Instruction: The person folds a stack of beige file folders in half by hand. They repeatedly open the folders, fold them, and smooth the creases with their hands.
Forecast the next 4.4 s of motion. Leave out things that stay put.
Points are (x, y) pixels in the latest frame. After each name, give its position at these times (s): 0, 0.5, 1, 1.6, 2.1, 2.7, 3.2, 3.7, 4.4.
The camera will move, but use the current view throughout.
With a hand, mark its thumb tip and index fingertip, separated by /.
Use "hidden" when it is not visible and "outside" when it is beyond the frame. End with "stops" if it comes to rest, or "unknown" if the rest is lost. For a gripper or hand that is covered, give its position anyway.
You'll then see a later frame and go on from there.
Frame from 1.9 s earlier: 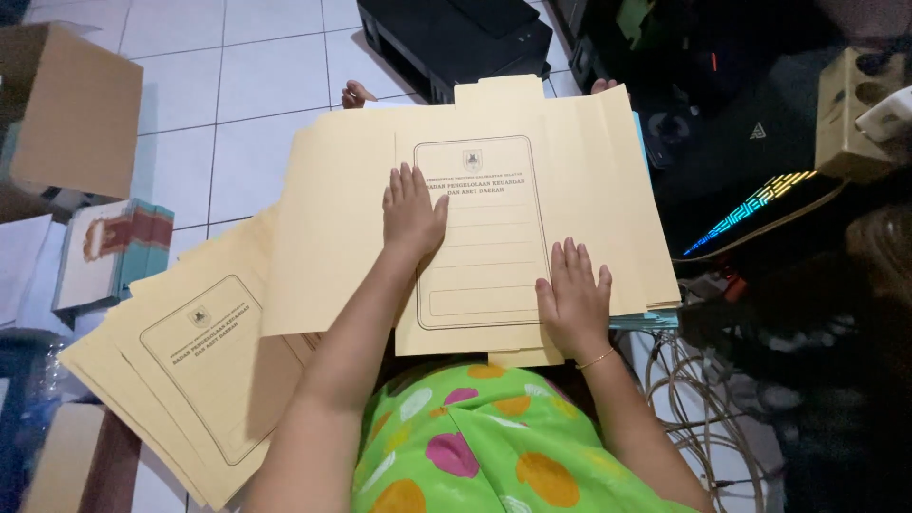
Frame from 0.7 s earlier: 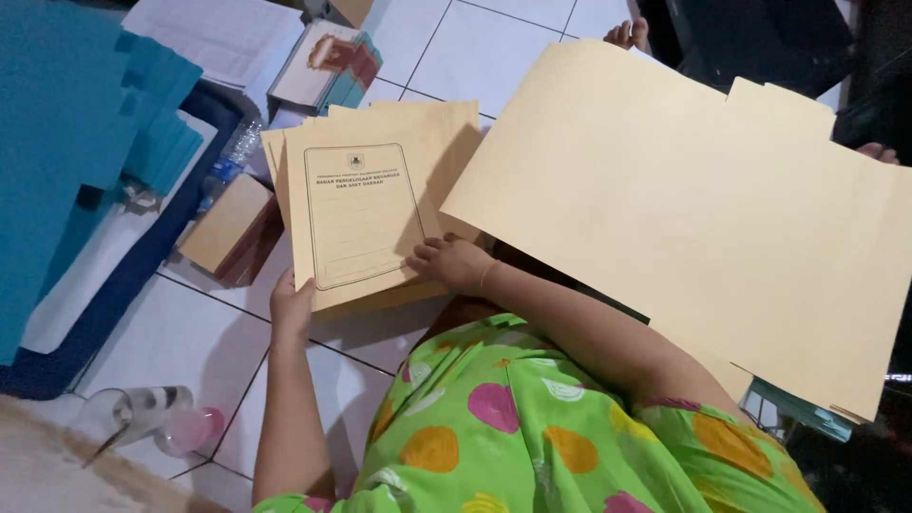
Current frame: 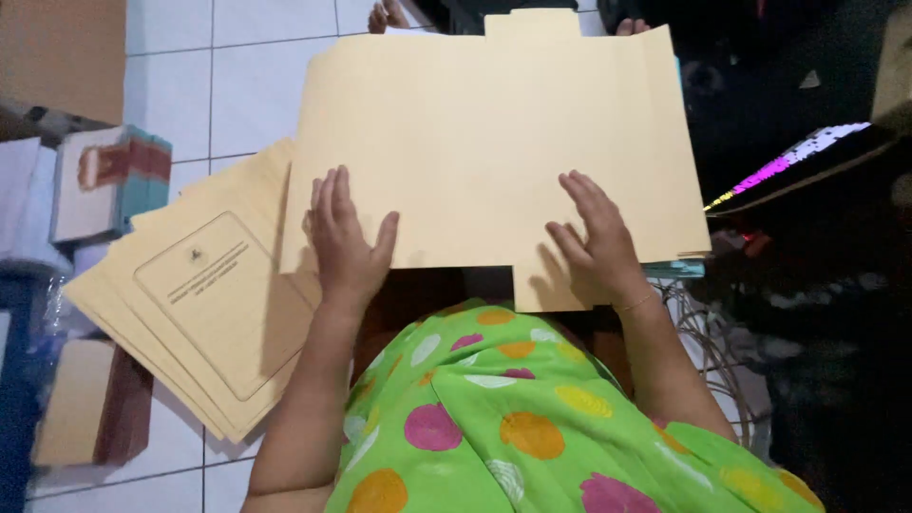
beige printed file folder: (492, 157) (510, 160) (498, 167) (508, 155) (489, 167) (480, 168) (479, 166) (473, 167) (467, 149)
left hand: (392, 215)/(340, 170) (510, 206)/(475, 162) (506, 213)/(472, 170) (503, 209)/(468, 166) (503, 210)/(469, 168) (503, 210)/(468, 169) (503, 208)/(468, 167) (502, 209)/(467, 167) (501, 173)/(457, 141)
right hand: (552, 226)/(562, 178) (599, 226)/(635, 199) (582, 90)/(622, 71) (599, 260)/(640, 229) (592, 104)/(626, 85) (569, 89)/(596, 77) (583, 162)/(615, 140) (577, 130)/(608, 109) (594, 289)/(620, 219)

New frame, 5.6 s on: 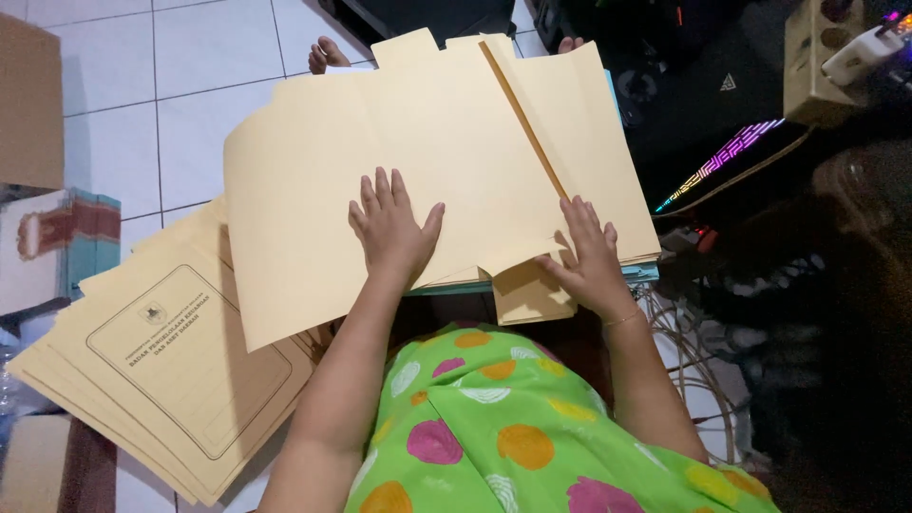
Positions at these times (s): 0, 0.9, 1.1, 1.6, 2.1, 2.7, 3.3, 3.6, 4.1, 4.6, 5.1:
beige printed file folder: (406, 185) (406, 184) (405, 184) (400, 200) (403, 198) (410, 193) (420, 208) stops
left hand: (441, 204)/(396, 177) (442, 205)/(397, 179) (441, 212)/(397, 182) (429, 236)/(389, 204) (425, 221)/(384, 195) (429, 226)/(389, 196) (440, 192)/(413, 160) (461, 117)/(420, 82) (503, 126)/(483, 98) (491, 127)/(490, 102) (444, 189)/(401, 169)
right hand: (529, 258)/(560, 200) (506, 220)/(529, 187) (447, 282)/(450, 237) (560, 192)/(568, 164) (563, 182)/(555, 172) (578, 206)/(573, 163) (538, 205)/(543, 178) stops

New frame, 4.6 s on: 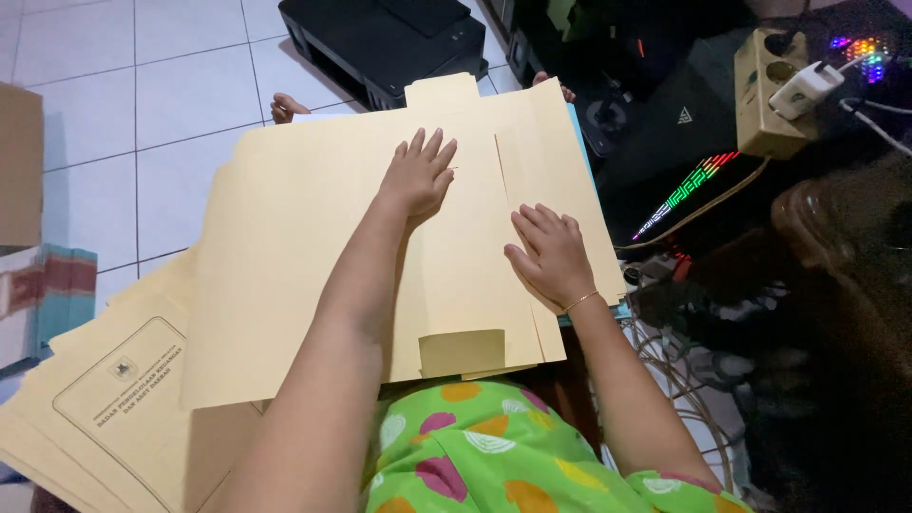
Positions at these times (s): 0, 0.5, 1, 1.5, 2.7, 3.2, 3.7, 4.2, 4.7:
beige printed file folder: (385, 256) (385, 257) (370, 255) (375, 259) (448, 254) stops
left hand: (453, 170)/(453, 144) (405, 235)/(364, 216) (203, 389)/(161, 403) (258, 365)/(255, 316) (443, 287)/(413, 243) (441, 286)/(411, 242) (420, 275)/(410, 241) stops
right hand: (504, 248)/(512, 218) (505, 248)/(511, 216) (502, 248)/(509, 217) (511, 243)/(509, 234) (417, 189)/(432, 156) (490, 296)/(508, 256) (414, 223)/(415, 190) (472, 194)/(496, 167) (446, 331)/(447, 287)

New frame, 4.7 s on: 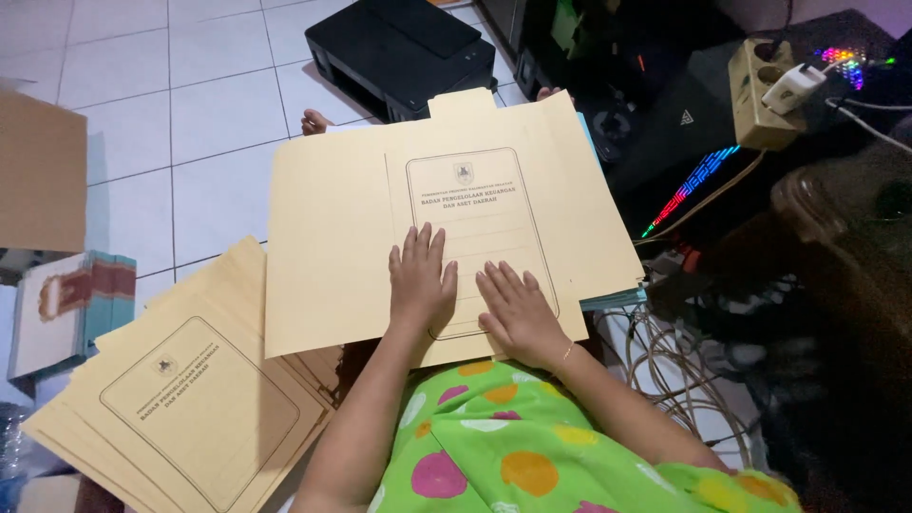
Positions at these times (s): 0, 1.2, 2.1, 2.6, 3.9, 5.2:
left hand: (453, 262)/(442, 234) (453, 261)/(441, 234) (474, 182)/(450, 148) (446, 191)/(401, 175) (444, 198)/(406, 180) (447, 201)/(402, 185)
right hand: (478, 316)/(476, 277) (497, 330)/(488, 292) (522, 203)/(531, 180) stops

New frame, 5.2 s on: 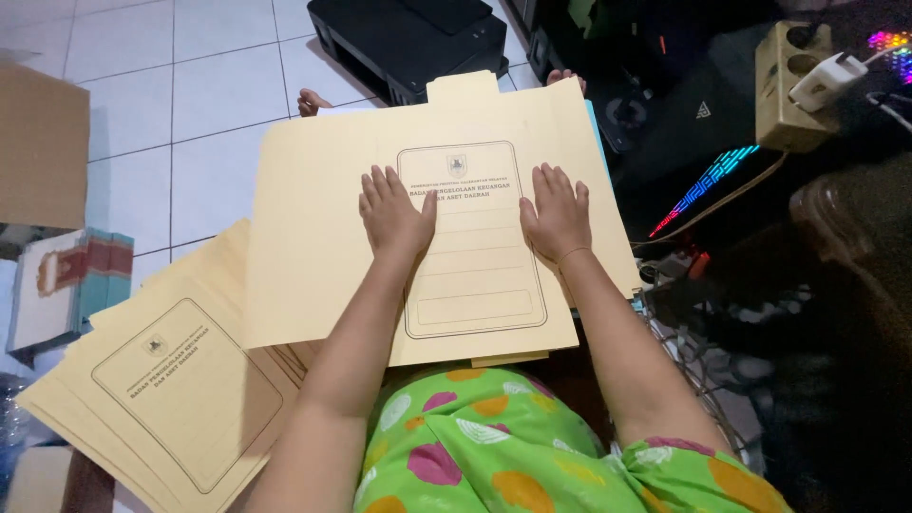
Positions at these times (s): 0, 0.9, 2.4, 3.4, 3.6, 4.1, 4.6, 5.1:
beige printed file folder: (470, 239) (465, 244) (152, 353) (116, 427) (154, 406) stops
beige file folder: (316, 228) (316, 228) (316, 228) (316, 228) (316, 228) (433, 228) (422, 240) (428, 233)
left hand: (432, 192)/(388, 173) (448, 337)/(432, 284) (166, 476)/(132, 439) (230, 389)/(178, 371) (377, 293)/(336, 244) (437, 299)/(403, 254) stops
right hand: (521, 197)/(533, 172) (530, 201)/(541, 212) (322, 370)/(313, 346) (367, 357)/(340, 333) (545, 263)/(560, 230) (544, 295)/(573, 264) (494, 131)/(529, 113) (542, 321)/(574, 277)

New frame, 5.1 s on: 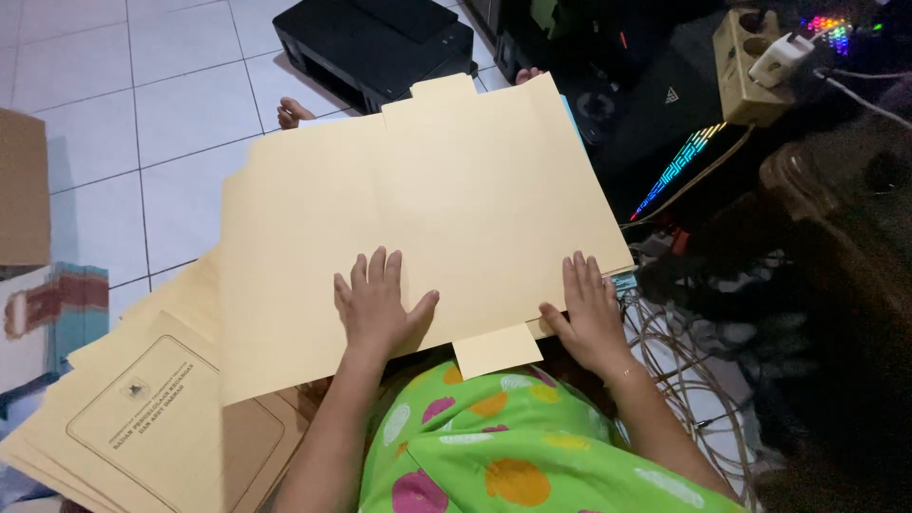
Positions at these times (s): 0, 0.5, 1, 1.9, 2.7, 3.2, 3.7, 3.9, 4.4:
beige file folder: (420, 235) (402, 238) (390, 239) (384, 243) (373, 243) (373, 237) (379, 236) (382, 237) (385, 250)
left hand: (434, 292)/(396, 257) (430, 278)/(392, 237) (428, 275)/(389, 238) (429, 275)/(390, 238) (425, 248)/(375, 221) (426, 242)/(375, 219) (428, 242)/(375, 219) (427, 243)/(376, 219) (420, 286)/(376, 253)
right hand: (541, 306)/(566, 262) (502, 168)/(529, 137) (459, 162)/(478, 132) (488, 241)/(513, 205) (548, 287)/(546, 242) (521, 280)/(536, 229) (425, 280)/(446, 240) (478, 249)/(500, 216) (500, 229)/(512, 195)

